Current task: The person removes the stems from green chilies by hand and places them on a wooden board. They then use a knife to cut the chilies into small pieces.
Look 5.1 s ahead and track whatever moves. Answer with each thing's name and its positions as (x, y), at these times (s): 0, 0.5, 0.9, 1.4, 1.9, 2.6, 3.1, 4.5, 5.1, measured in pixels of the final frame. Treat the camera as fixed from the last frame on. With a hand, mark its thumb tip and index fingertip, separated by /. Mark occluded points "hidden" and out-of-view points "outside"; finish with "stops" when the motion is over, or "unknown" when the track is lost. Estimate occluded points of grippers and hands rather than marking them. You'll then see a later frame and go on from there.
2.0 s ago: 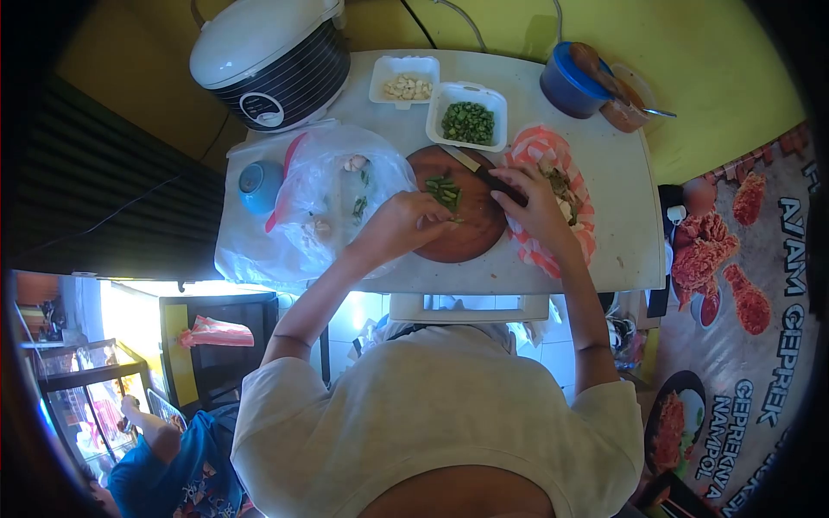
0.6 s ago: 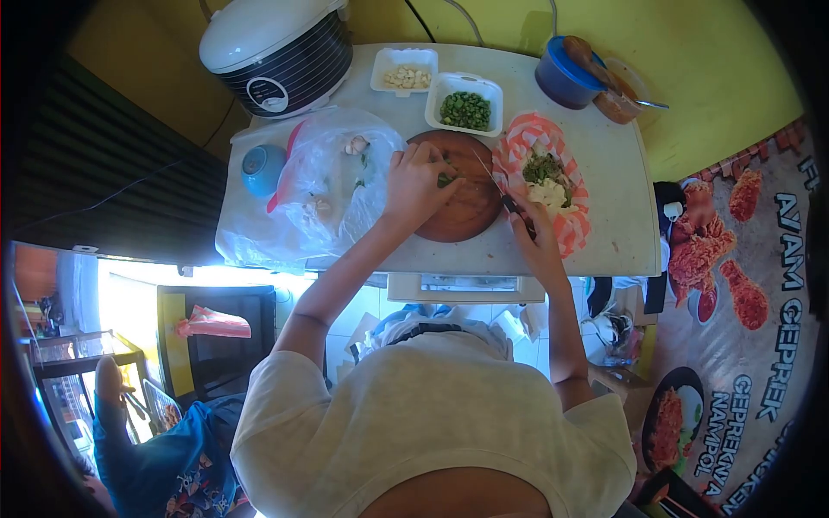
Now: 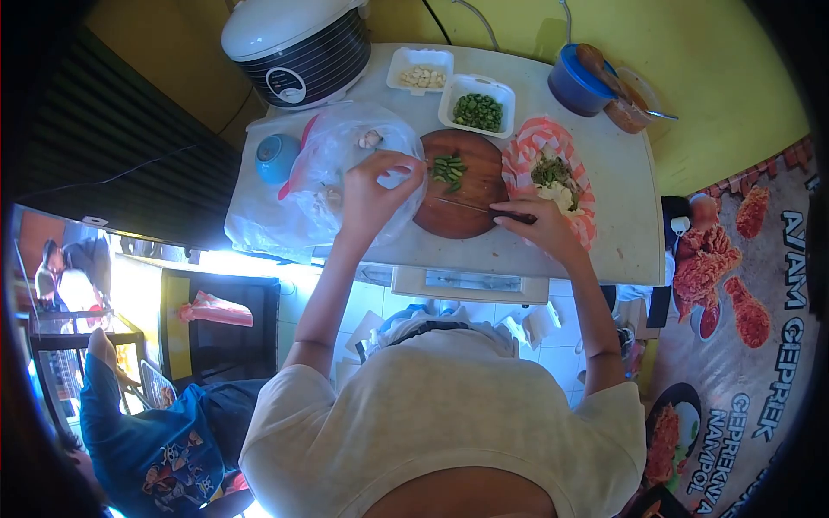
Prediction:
black-handled knife: (488, 211) (476, 180) (481, 183) (491, 229) (489, 235) (487, 225) (513, 204) (555, 167) (490, 220)
green chili: (426, 161) (446, 201) (445, 202) (459, 200) (461, 202) (460, 201) (461, 200) (476, 195) (461, 196)
left hand: (417, 172)/(414, 164) (439, 206)/(436, 199) (434, 210)/(432, 203) (452, 207)/(448, 201) (454, 208)/(452, 202) (452, 208)/(448, 203) (453, 208)/(450, 201) (467, 201)/(463, 195) (454, 202)/(449, 195)
right hand: (500, 223)/(495, 204) (488, 191)/(481, 175) (491, 195)/(485, 181) (497, 247)/(497, 226) (493, 251)/(495, 231) (492, 241)/(494, 221) (518, 222)/(519, 202) (566, 185)/(562, 173) (496, 241)/(495, 220)

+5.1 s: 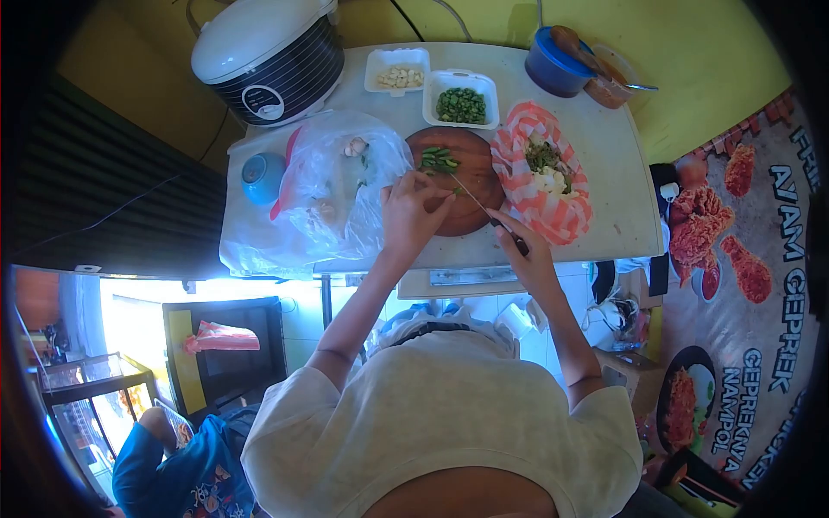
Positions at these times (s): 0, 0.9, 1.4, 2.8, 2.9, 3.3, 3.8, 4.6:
black-handled knife: (488, 214) (481, 232) (481, 227) (472, 225) (472, 223) (473, 220) (487, 218) (492, 208)
left hand: (449, 200)/(443, 194) (445, 208)/(440, 203) (445, 208)/(441, 201) (438, 203)/(434, 197) (438, 203)/(434, 197) (438, 203)/(434, 198) (442, 204)/(437, 197) (427, 173)/(426, 160)
right hand: (496, 234)/(493, 214) (488, 250)/(484, 226) (489, 244)/(484, 220) (480, 240)/(474, 217) (479, 238)/(473, 215) (480, 234)/(473, 215) (497, 236)/(488, 213) (503, 223)/(493, 203)

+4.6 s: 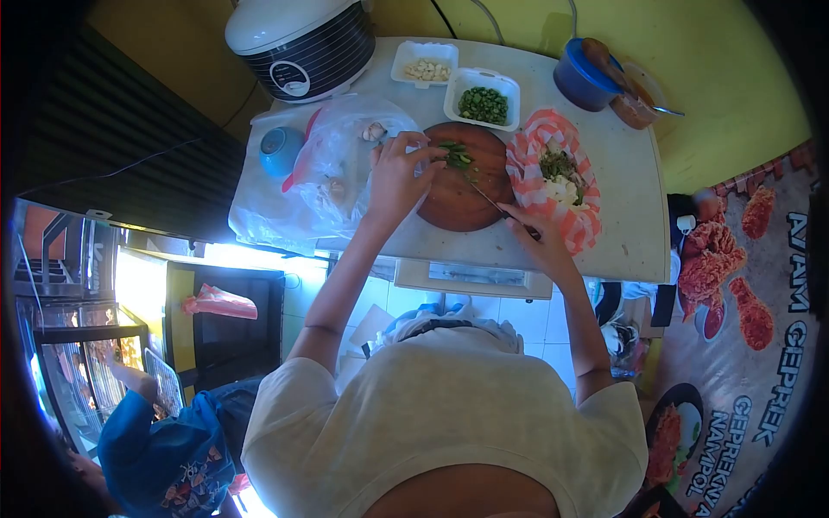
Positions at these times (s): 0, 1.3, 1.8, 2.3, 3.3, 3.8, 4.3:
black-handled knife: (499, 208) (495, 231) (494, 226) (477, 211) (485, 216) (485, 224) (479, 222)
green chili: (448, 154) (464, 197) (464, 196) (462, 201) (455, 193) (455, 193) hidden
left hand: (438, 165)/(439, 152) (456, 205)/(454, 200) (456, 204)/(456, 196) (455, 209)/(454, 204) (447, 200)/(441, 193) (446, 200)/(441, 193) unknown
right hand: (508, 224)/(501, 204) (503, 248)/(498, 226) (500, 238)/(493, 217) (483, 227)/(481, 205) (491, 233)/(484, 211) (489, 240)/(485, 217) (480, 229)/(475, 204)

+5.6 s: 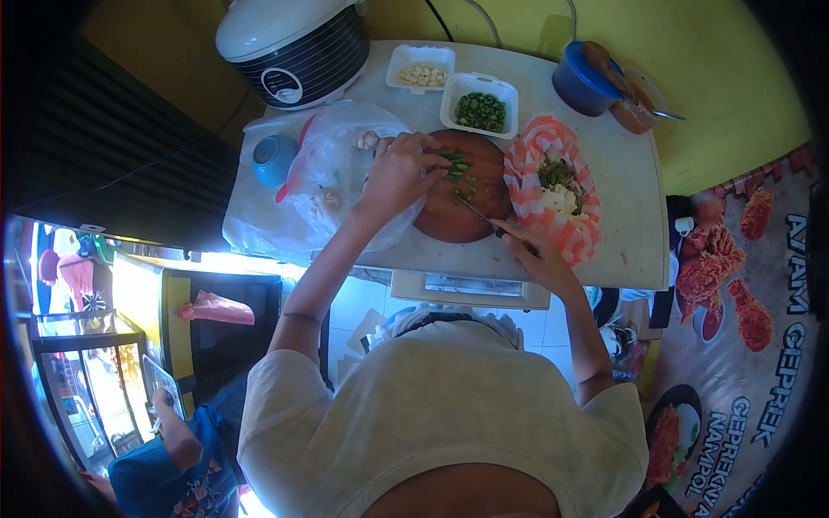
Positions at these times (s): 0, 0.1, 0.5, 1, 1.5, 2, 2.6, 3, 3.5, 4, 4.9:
black-handled knife: (494, 225) (496, 223) (502, 216) (508, 205) (498, 227) (488, 237) (492, 234) (488, 241) (486, 239) (482, 208) (502, 217)
green chili: hidden hidden hidden (452, 174) (459, 207) (468, 215) (466, 206) (462, 206) (461, 206) (464, 198) hidden
left hand: (438, 175)/(443, 165) (445, 173)/(449, 165) (453, 174)/(453, 166) (444, 178)/(441, 174) (447, 214)/(442, 198) (461, 218)/(458, 209) (457, 216)/(455, 209) (452, 214)/(447, 209) (452, 213)/(449, 209) (455, 206)/(452, 198) (454, 157)/(458, 152)
right hand: (505, 241)/(494, 219) (507, 238)/(496, 218) (517, 232)/(505, 215) (520, 221)/(510, 202) (508, 243)/(499, 222) (494, 255)/(488, 232) (497, 251)/(490, 229) (493, 260)/(488, 235) (490, 256)/(485, 232) (487, 223)/(480, 201) (514, 229)/(503, 211)

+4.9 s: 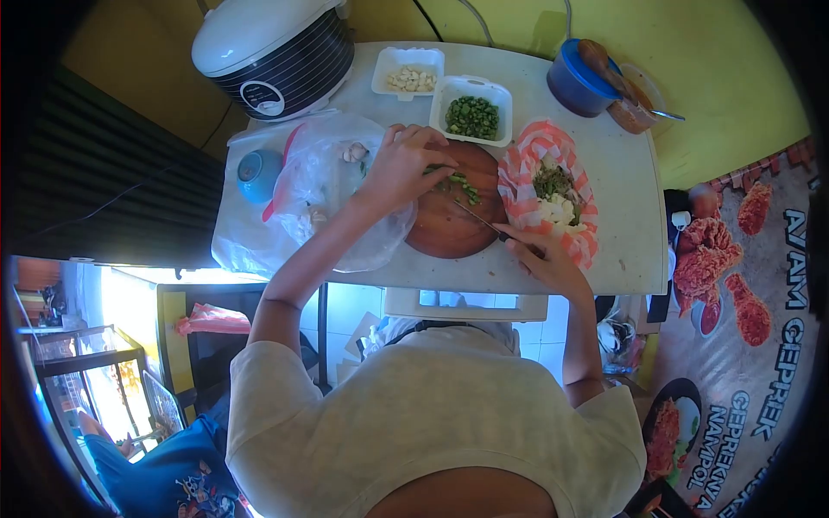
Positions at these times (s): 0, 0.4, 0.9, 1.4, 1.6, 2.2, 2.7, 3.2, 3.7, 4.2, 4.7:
black-handled knife: (496, 232) (495, 231) (499, 232) (503, 248) (498, 258) (483, 271) (479, 265) (488, 249) (480, 267) (485, 268) (579, 217)
green chili: hidden hidden (458, 194) (456, 225) (452, 228) (453, 230) (453, 234) (435, 224) (452, 220) (448, 220) (462, 222)
left hand: (444, 170)/(449, 164) (458, 176)/(458, 171) (452, 203)/(448, 192) (452, 231)/(449, 223) (445, 234)/(441, 230) (446, 240)/(441, 233) (446, 243)/(443, 236) (427, 232)/(426, 226) (445, 229)/(441, 223) (439, 227)/(435, 221) (454, 229)/(452, 221)
right hand: (509, 245)/(498, 225) (507, 246)/(495, 226) (511, 247)/(499, 226) (512, 265)/(504, 243) (508, 275)/(499, 252) (489, 289)/(484, 263) (482, 279)/(478, 257) (497, 264)/(490, 240) (492, 278)/(483, 256) (501, 276)/(488, 257) (582, 236)/(585, 211)

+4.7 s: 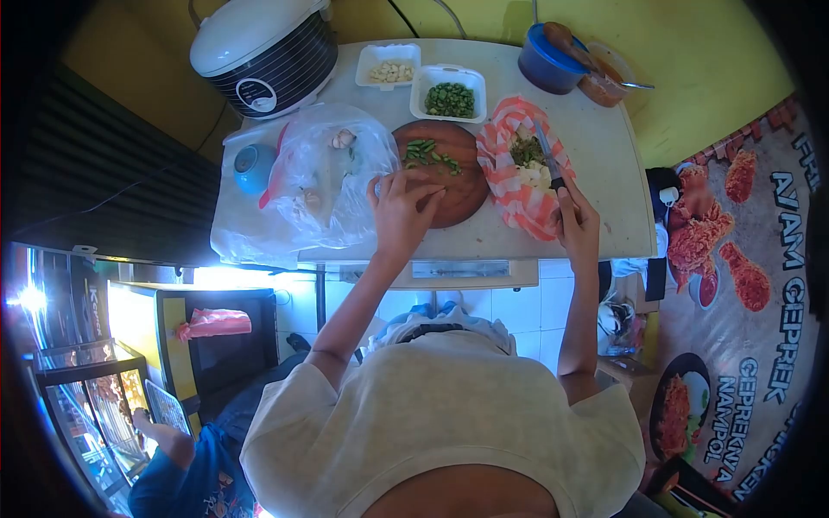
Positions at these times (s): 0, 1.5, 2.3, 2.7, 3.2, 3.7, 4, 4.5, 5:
black-handled knife: (554, 175) (472, 224) (462, 202) (476, 198) (475, 190) (488, 190) (502, 193) (472, 226) (470, 225)
green chili: hidden hidden hidden hidden hidden (426, 141) (424, 150) (437, 190) (438, 191)
left hand: (438, 196)/(436, 190) (432, 198)/(428, 194) (430, 193)/(424, 188) (415, 171)/(414, 164) (426, 163)/(424, 156) (418, 142)/(415, 139) (417, 156)/(416, 150) (430, 197)/(428, 193) (432, 197)/(428, 192)
right hand: (559, 191)/(560, 170) (477, 241)/(472, 218) (470, 216)/(461, 196) (490, 207)/(477, 191) (488, 195)/(473, 186) (495, 202)/(485, 187) (506, 209)/(495, 197) (479, 244)/(473, 219) (476, 243)/(469, 216)

